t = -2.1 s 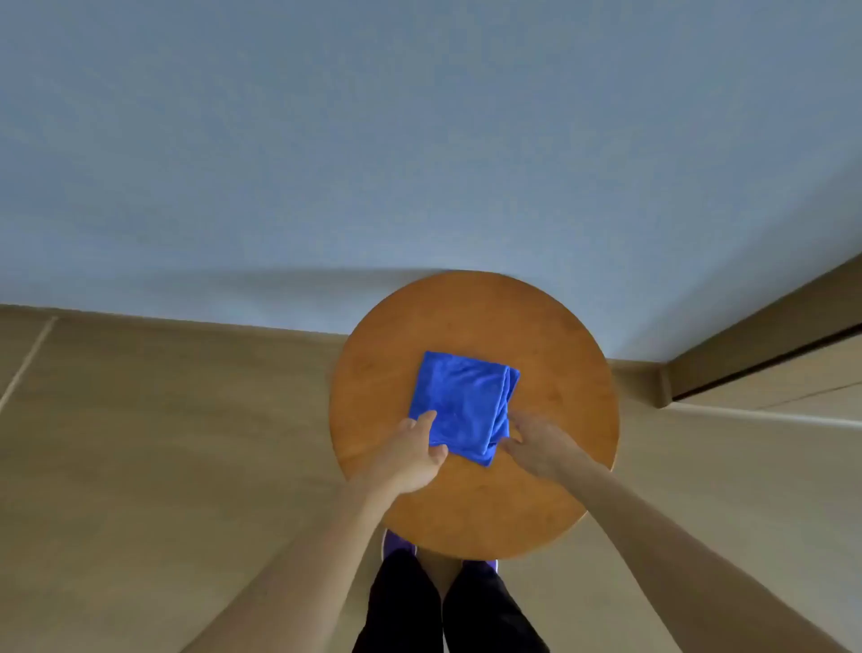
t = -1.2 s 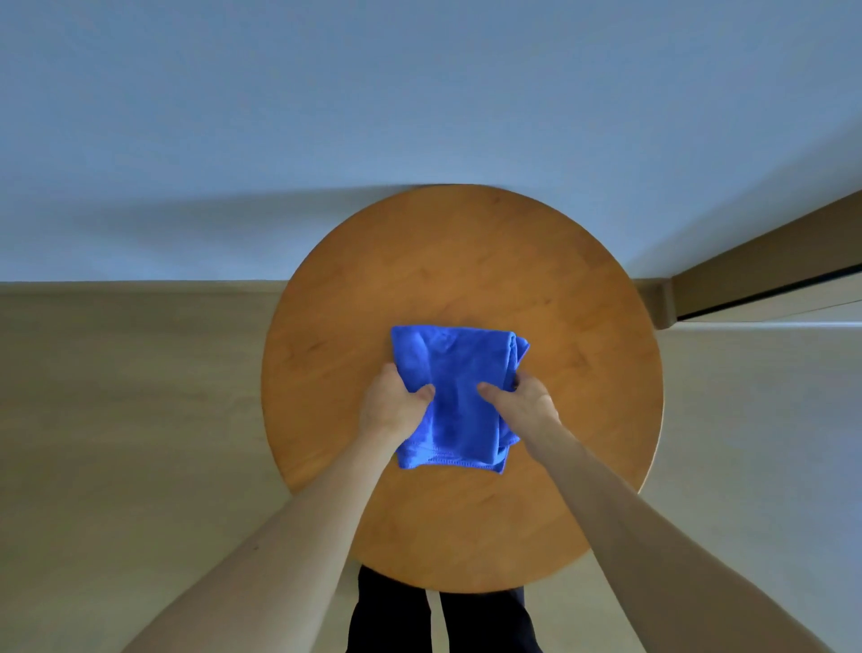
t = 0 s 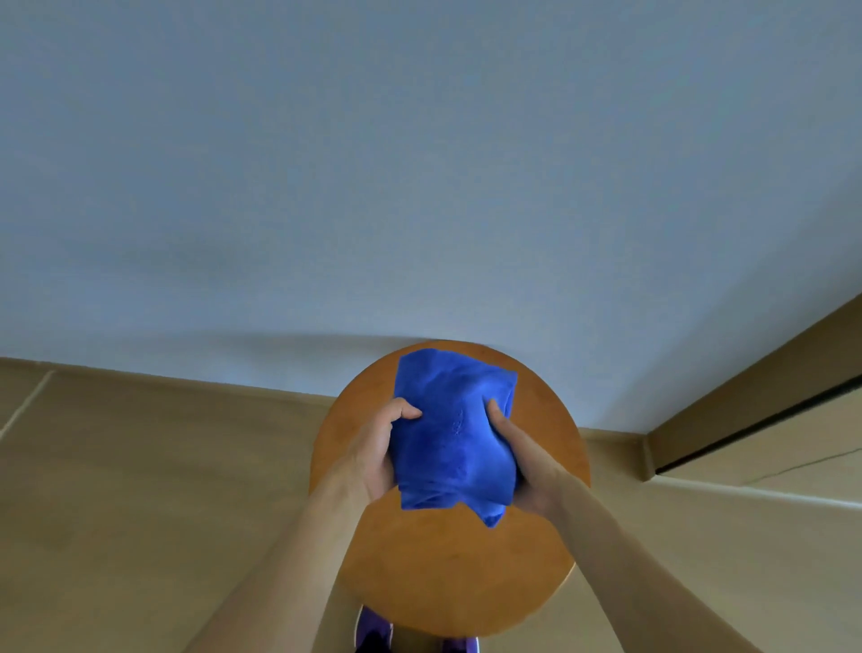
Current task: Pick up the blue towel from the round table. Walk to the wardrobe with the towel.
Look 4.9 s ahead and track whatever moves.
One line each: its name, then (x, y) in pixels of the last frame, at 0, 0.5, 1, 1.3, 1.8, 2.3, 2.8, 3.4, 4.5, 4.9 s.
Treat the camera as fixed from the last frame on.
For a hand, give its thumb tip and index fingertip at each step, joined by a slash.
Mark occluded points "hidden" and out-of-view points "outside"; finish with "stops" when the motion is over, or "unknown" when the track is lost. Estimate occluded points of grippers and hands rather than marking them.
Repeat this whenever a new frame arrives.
blue towel: (454, 432) (300, 442) outside outside outside outside outside outside outside outside
left hand: (427, 417)/(443, 414) (260, 425)/(265, 410) outside outside outside outside outside outside outside outside
right hand: (480, 400)/(451, 420) (314, 409)/(323, 389) outside outside outside outside outside outside outside outside

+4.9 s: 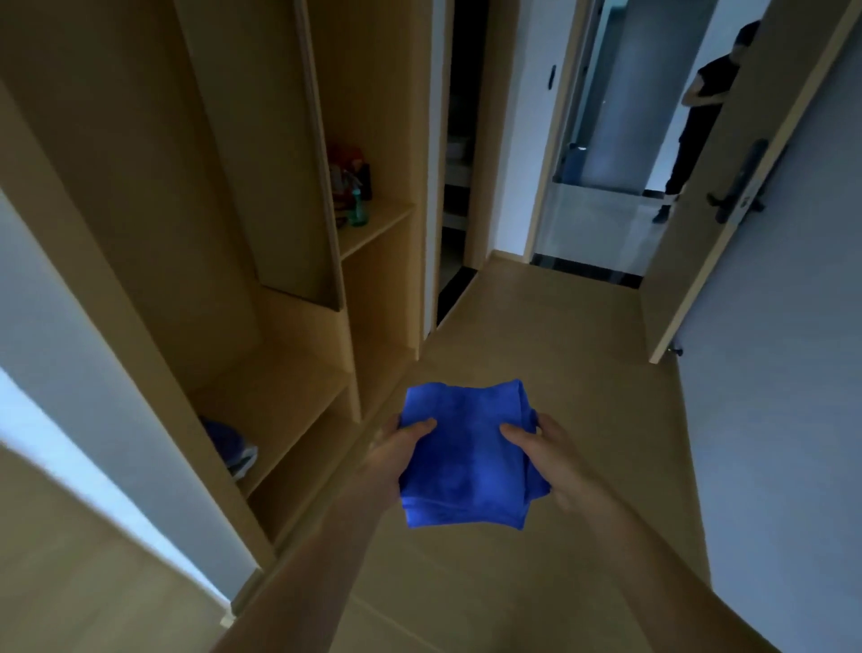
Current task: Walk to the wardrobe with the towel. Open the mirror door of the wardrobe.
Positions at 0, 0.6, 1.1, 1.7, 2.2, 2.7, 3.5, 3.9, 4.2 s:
blue towel: (466, 454) (445, 338) (397, 280) (372, 252) (360, 244) (333, 193) (339, 173) (368, 175) (388, 174)
framed mirror door: (267, 159) (267, 159) (267, 159) (267, 159) (267, 159) (267, 159) (263, 97) (289, 108) (304, 109)
left hand: (427, 412)/(421, 417) (414, 321)/(407, 322) (371, 266)/(366, 271) (347, 235)/(339, 245) (334, 223)/(330, 210) (315, 166)/(315, 159) (324, 137)/(324, 138) (352, 141)/(354, 144) (373, 144)/(377, 146)
right hand: (502, 425)/(502, 422) (463, 309)/(462, 307) (409, 256)/(409, 257) (374, 232)/(380, 233) (361, 227)/(358, 232) (327, 156)/(319, 144) (323, 139)/(315, 141) (352, 139)/(345, 142) (372, 142)/(366, 145)

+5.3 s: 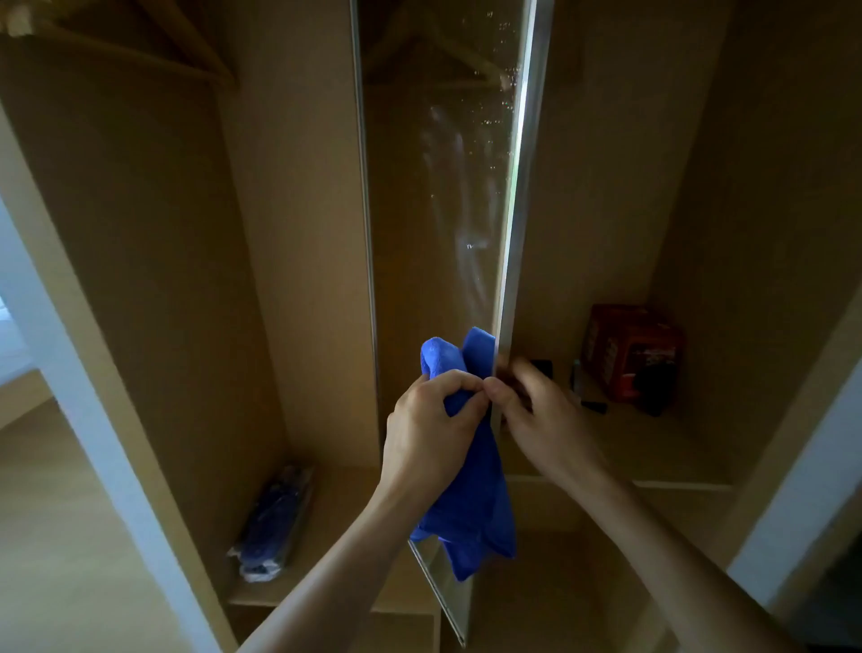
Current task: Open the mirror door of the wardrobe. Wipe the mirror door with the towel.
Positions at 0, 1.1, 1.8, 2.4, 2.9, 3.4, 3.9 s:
blue towel: (459, 471) (412, 441) (290, 413) (303, 380) (307, 372) (302, 396) (372, 378)
framed mirror door: (438, 276) (438, 261) (439, 248) (445, 245) stops
left hand: (484, 385)/(492, 384) (398, 370)/(422, 355) (295, 319)/(293, 314) (307, 298)/(313, 305) (313, 292)/(319, 299) (308, 329)/(321, 318) (346, 322)/(346, 302)
right hand: (487, 375)/(487, 390) (555, 326)/(544, 342) (554, 324)/(548, 334) (549, 312)/(541, 326) (545, 305)/(539, 318) (507, 364)/(523, 362) (402, 328)/(392, 343)

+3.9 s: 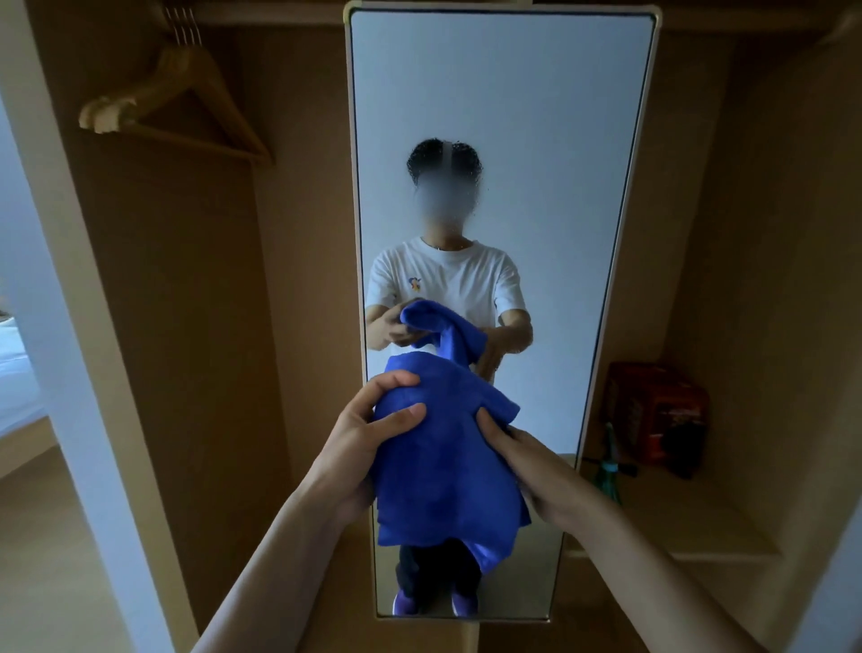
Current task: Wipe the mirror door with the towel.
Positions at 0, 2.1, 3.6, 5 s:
blue towel: (446, 460) (485, 281) (387, 115) (469, 47)
left hand: (427, 405)/(420, 382) (472, 194)/(449, 189) (345, 132)/(369, 123) (347, 141)/(361, 109)
right hand: (474, 407)/(453, 418) (474, 243)/(478, 222) (393, 108)/(376, 89) (470, 14)/outside

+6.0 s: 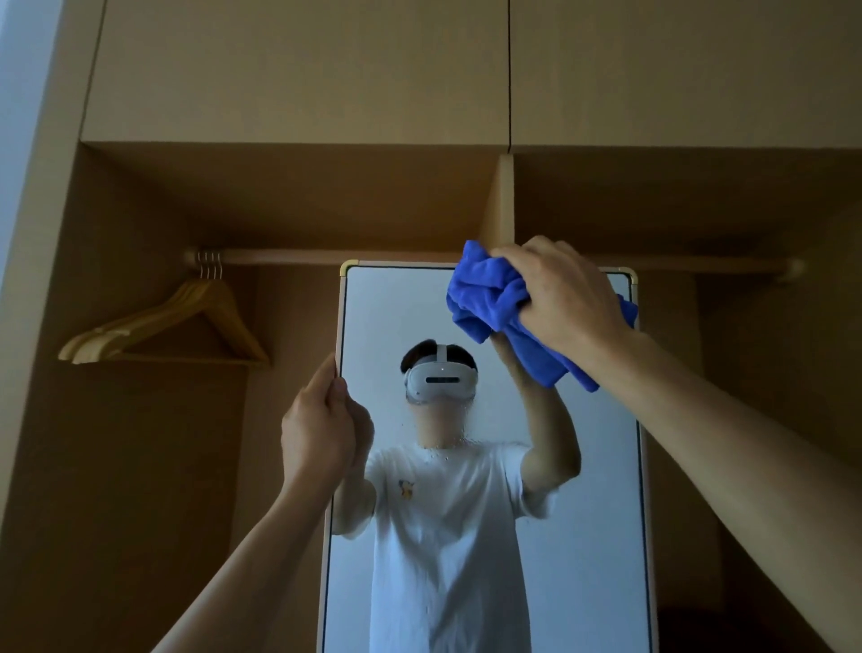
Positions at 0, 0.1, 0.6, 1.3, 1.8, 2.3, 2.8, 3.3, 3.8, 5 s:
blue towel: (512, 310) (513, 330) (536, 338) (560, 386) (599, 300) (611, 361) (616, 337) (533, 334) (379, 324) (584, 332)
left hand: (329, 378)/(340, 348) (328, 378)/(341, 350) (327, 383)/(337, 358) (329, 386)/(328, 353) (328, 385)/(326, 354) (328, 389)/(339, 370) (328, 388)/(340, 362) (328, 388)/(344, 355) (330, 396)/(342, 345) (329, 393)/(343, 357)
right hand: (516, 288)/(492, 254) (517, 305)/(496, 292) (538, 320)/(515, 289) (566, 378)/(543, 355) (607, 276)/(594, 241) (625, 329)/(622, 319) (611, 301)/(636, 280) (539, 298)/(555, 286) (375, 300)/(408, 272) (580, 289)/(608, 273)

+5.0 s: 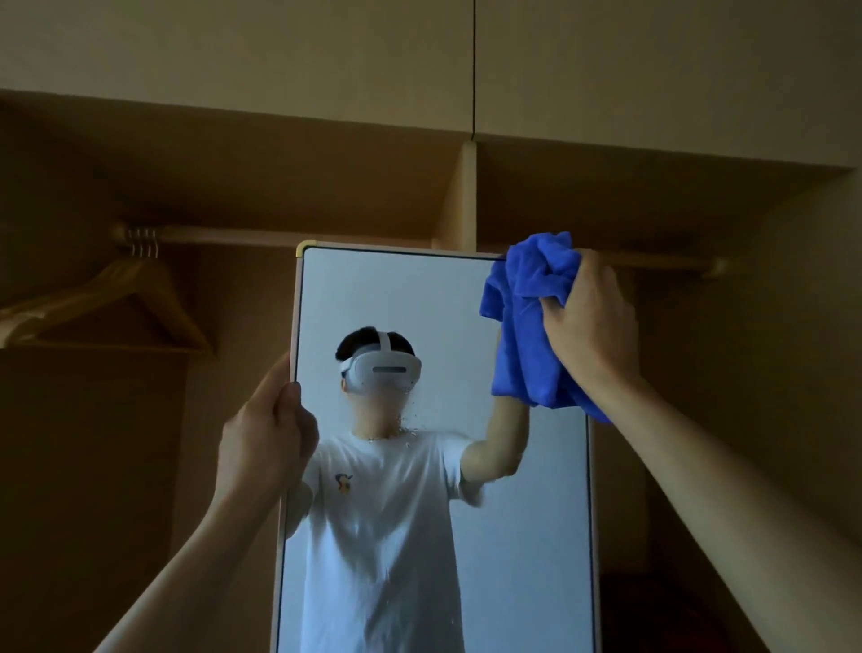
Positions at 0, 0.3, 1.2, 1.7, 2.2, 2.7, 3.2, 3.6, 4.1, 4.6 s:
blue towel: (541, 320) (575, 328) (336, 340) (332, 343) (327, 444) (350, 349) (381, 442) (403, 400) (433, 441) (478, 363)
left hand: (286, 381)/(300, 344) (287, 384)/(300, 345) (285, 399)/(299, 350) (278, 418)/(309, 398) (272, 454)/(305, 432) (279, 440)/(299, 446) (282, 448)/(303, 459) (283, 454)/(304, 471) (302, 458)/(307, 464) (320, 466)/(287, 440)
right hand: (539, 279)/(565, 265) (576, 289)/(602, 275) (345, 330)/(357, 288) (331, 321)/(313, 301) (316, 438)/(296, 416) (348, 334)/(330, 300) (380, 432)/(360, 418) (397, 393)/(380, 368) (439, 434)/(414, 411) (479, 354)/(454, 320)

